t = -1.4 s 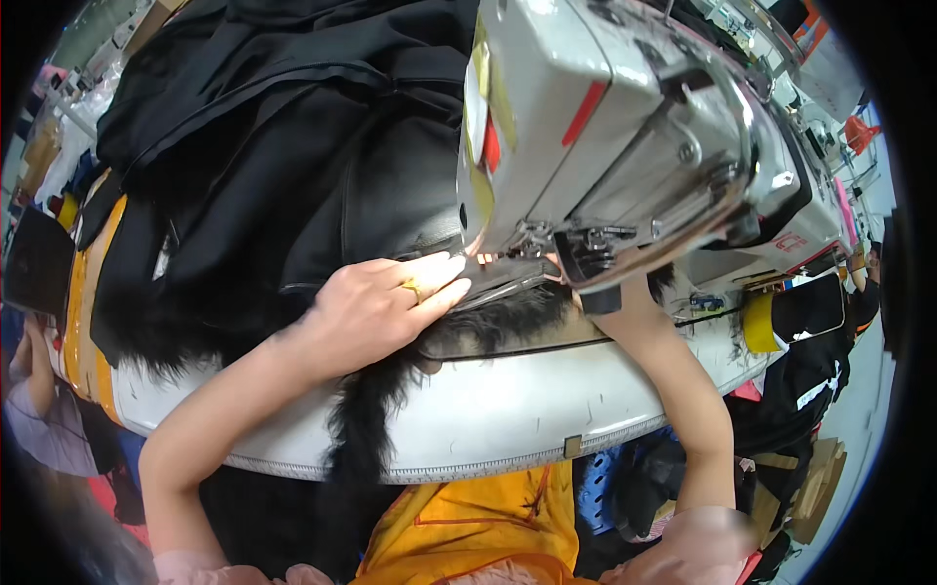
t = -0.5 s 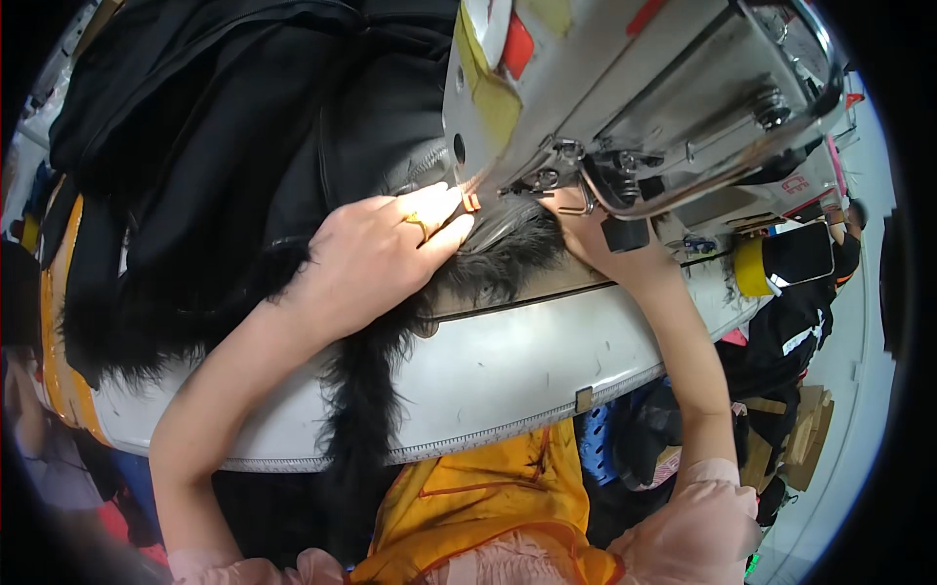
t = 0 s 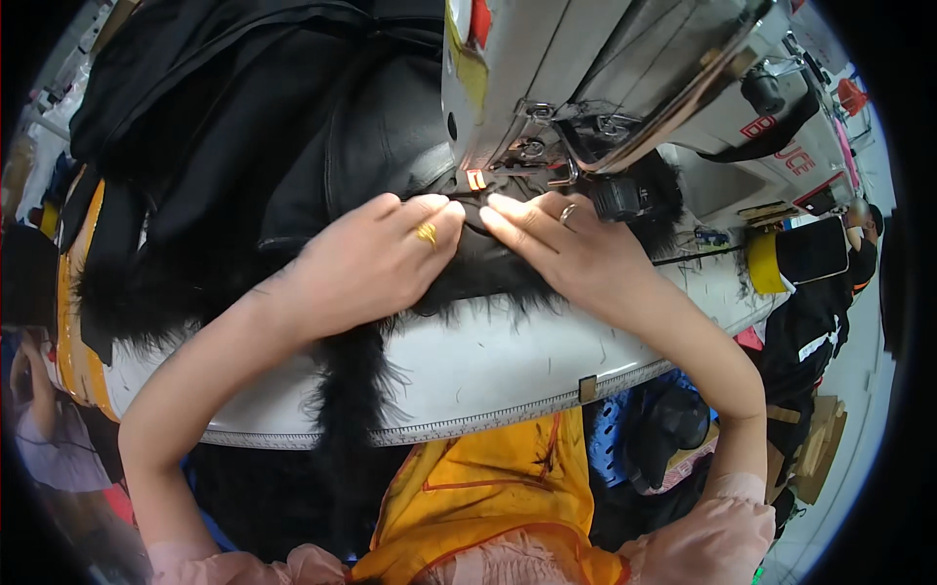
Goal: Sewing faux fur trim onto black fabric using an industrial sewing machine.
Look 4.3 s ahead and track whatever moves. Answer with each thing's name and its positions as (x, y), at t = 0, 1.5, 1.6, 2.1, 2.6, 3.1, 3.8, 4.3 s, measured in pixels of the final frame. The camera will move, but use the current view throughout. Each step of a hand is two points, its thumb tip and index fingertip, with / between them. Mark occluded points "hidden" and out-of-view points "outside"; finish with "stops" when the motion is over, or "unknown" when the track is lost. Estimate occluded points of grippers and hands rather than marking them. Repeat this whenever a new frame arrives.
left hand: (410, 260)/(444, 225) (411, 292)/(449, 263) (416, 292)/(456, 263) (426, 293)/(457, 263) (399, 353)/(446, 297) (431, 258)/(462, 211) (439, 241)/(457, 215) (432, 275)/(457, 248)
right hand: (550, 253)/(499, 215) (524, 259)/(490, 233) (525, 255)/(492, 234) (518, 249)/(496, 233) (547, 241)/(509, 208) (565, 197)/(556, 164) (568, 180)/(560, 153) (577, 279)/(536, 250)

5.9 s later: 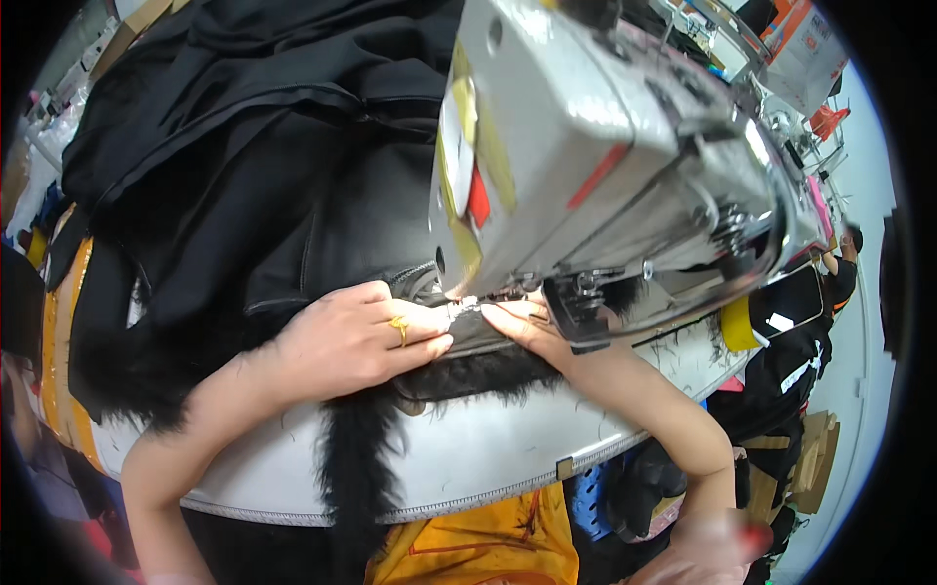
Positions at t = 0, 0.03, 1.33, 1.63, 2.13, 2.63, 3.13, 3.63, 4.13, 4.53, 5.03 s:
black garment with faux fur trim: (307, 219) (304, 213) (314, 214) (310, 228) (322, 217) (308, 201) (315, 203) (312, 201) (322, 235) (321, 230) (325, 223)
left hand: (410, 356)/(443, 338) (410, 348)/(443, 331) (418, 316)/(432, 303) (409, 331)/(426, 319) (403, 353)/(419, 345) (403, 329)/(431, 309) (414, 318)/(436, 303) (415, 310)/(432, 297) (420, 348)/(434, 339) (391, 354)/(426, 326) (410, 352)/(433, 330)
right hand: (534, 351)/(508, 322) (534, 343)/(511, 314) (543, 311)/(541, 307) (556, 343)/(533, 330) (539, 386)/(494, 357) (547, 338)/(528, 324) (554, 319)/(540, 311) (548, 316)/(543, 308) (560, 406)/(534, 362) (526, 388)/(492, 344) (538, 377)/(499, 334)

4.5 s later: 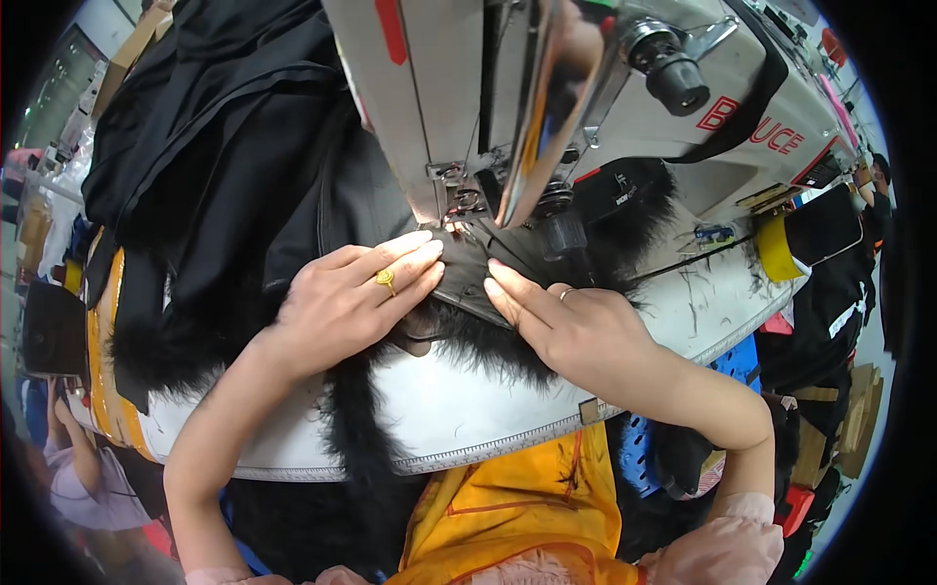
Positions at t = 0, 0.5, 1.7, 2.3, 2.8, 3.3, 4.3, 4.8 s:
black garment with faux fur trim: (315, 190) (319, 184) (312, 200) (310, 197) (312, 190) (291, 185) (300, 200) (310, 190)
left hand: (399, 299)/(430, 268) (418, 296)/(437, 270) (423, 279)/(436, 259) (418, 284)/(438, 249) (419, 269)/(433, 245) (398, 236)/(407, 216) (400, 280)/(415, 259) (413, 272)/(428, 252)
right hand: (544, 325)/(500, 280) (556, 313)/(509, 269) (591, 272)/(598, 268) (579, 265)/(579, 257) (569, 262)/(565, 251) (567, 256)/(549, 236) (538, 289)/(483, 254) (567, 272)/(522, 243)

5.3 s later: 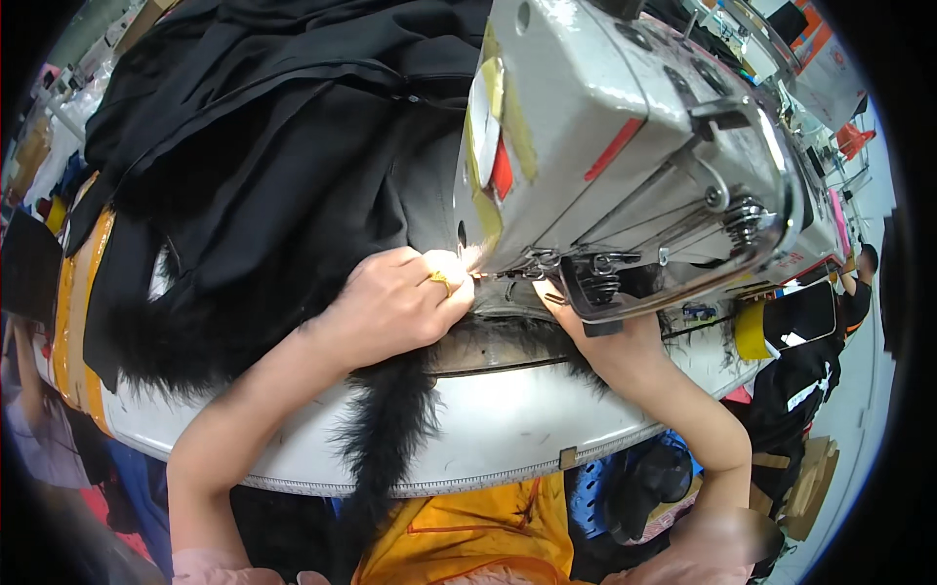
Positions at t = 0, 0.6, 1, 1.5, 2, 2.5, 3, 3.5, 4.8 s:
black garment with faux fur trim: (337, 197) (345, 229) (332, 201) (361, 250) (356, 246) (357, 216) (354, 215) (351, 189) (357, 205)
left hand: (442, 298)/(455, 286) (440, 348)/(450, 300) (396, 280)/(421, 275) (216, 300)/(245, 256) (319, 420)/(352, 348) (378, 368)/(416, 348) (371, 346)/(395, 338) (403, 309)/(437, 298) (435, 334)/(458, 322)
right hand: (576, 316)/(571, 299) (562, 309)/(564, 285) (590, 370)/(547, 324) (507, 406)/(479, 349) (504, 409)/(487, 342) (523, 374)/(495, 342) (506, 369)/(481, 345) (555, 302)/(561, 297) (584, 343)/(546, 315)

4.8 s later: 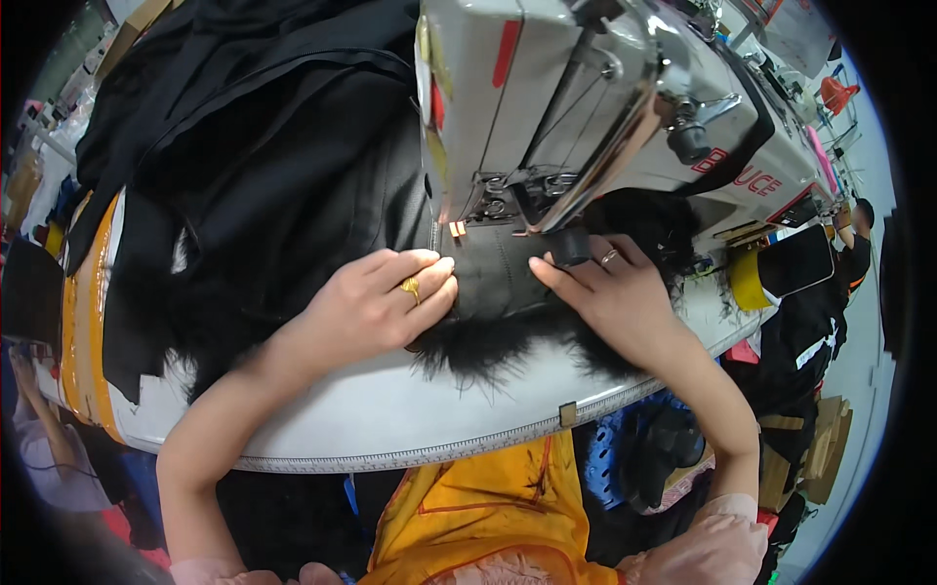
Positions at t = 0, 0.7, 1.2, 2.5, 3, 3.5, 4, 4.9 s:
black garment with faux fur trim: (337, 183) (322, 164) (327, 159) (319, 218) (323, 167) (320, 167) (314, 164) (314, 151)
left hand: (422, 300)/(443, 284) (419, 257)/(437, 250) (425, 247)/(437, 241) (383, 345)/(413, 323) (421, 267)/(446, 250) (418, 261)/(443, 246) (405, 256)/(414, 247) (420, 265)/(437, 250)
right hand: (572, 297)/(530, 271) (538, 265)/(543, 271) (539, 242)/(549, 246) (499, 307)/(447, 287) (561, 237)/(537, 232) (557, 227)/(523, 229) (552, 260)/(534, 249) (542, 259)/(543, 258)

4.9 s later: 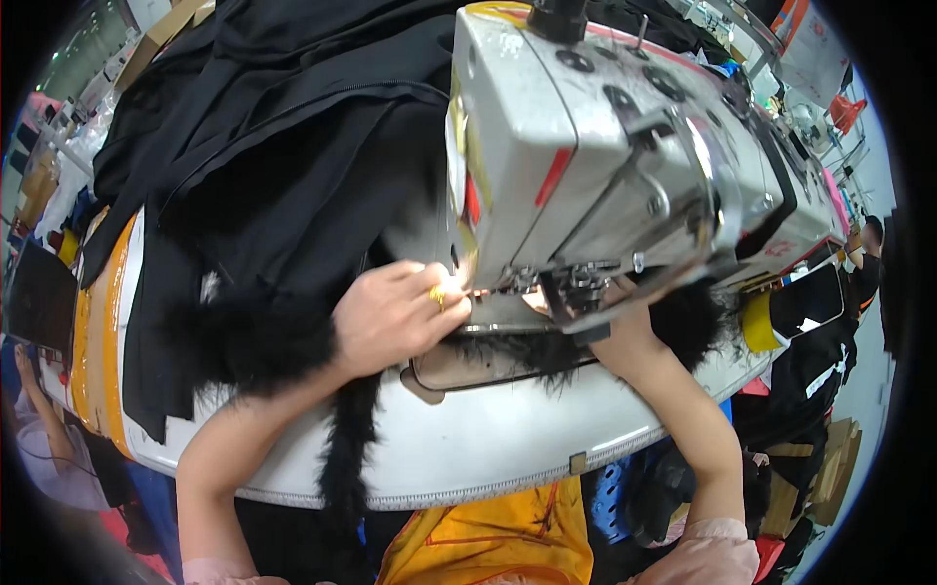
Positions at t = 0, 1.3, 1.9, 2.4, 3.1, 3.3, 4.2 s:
black garment with faux fur trim: (337, 197) (361, 271) (351, 248) (348, 214) (340, 226) (331, 227) (344, 212)
left hand: (441, 318)/(457, 305) (412, 385)/(433, 363) (406, 358)/(435, 332) (428, 335)/(452, 310) (412, 335)/(435, 318) (400, 316)/(415, 311) (428, 320)/(455, 305)
right hand: (559, 310)/(561, 310) (596, 393)/(545, 357) (513, 363)/(472, 335) (554, 317)/(560, 316) (566, 308)/(572, 313) (570, 294)/(563, 294) (571, 303)/(569, 289)

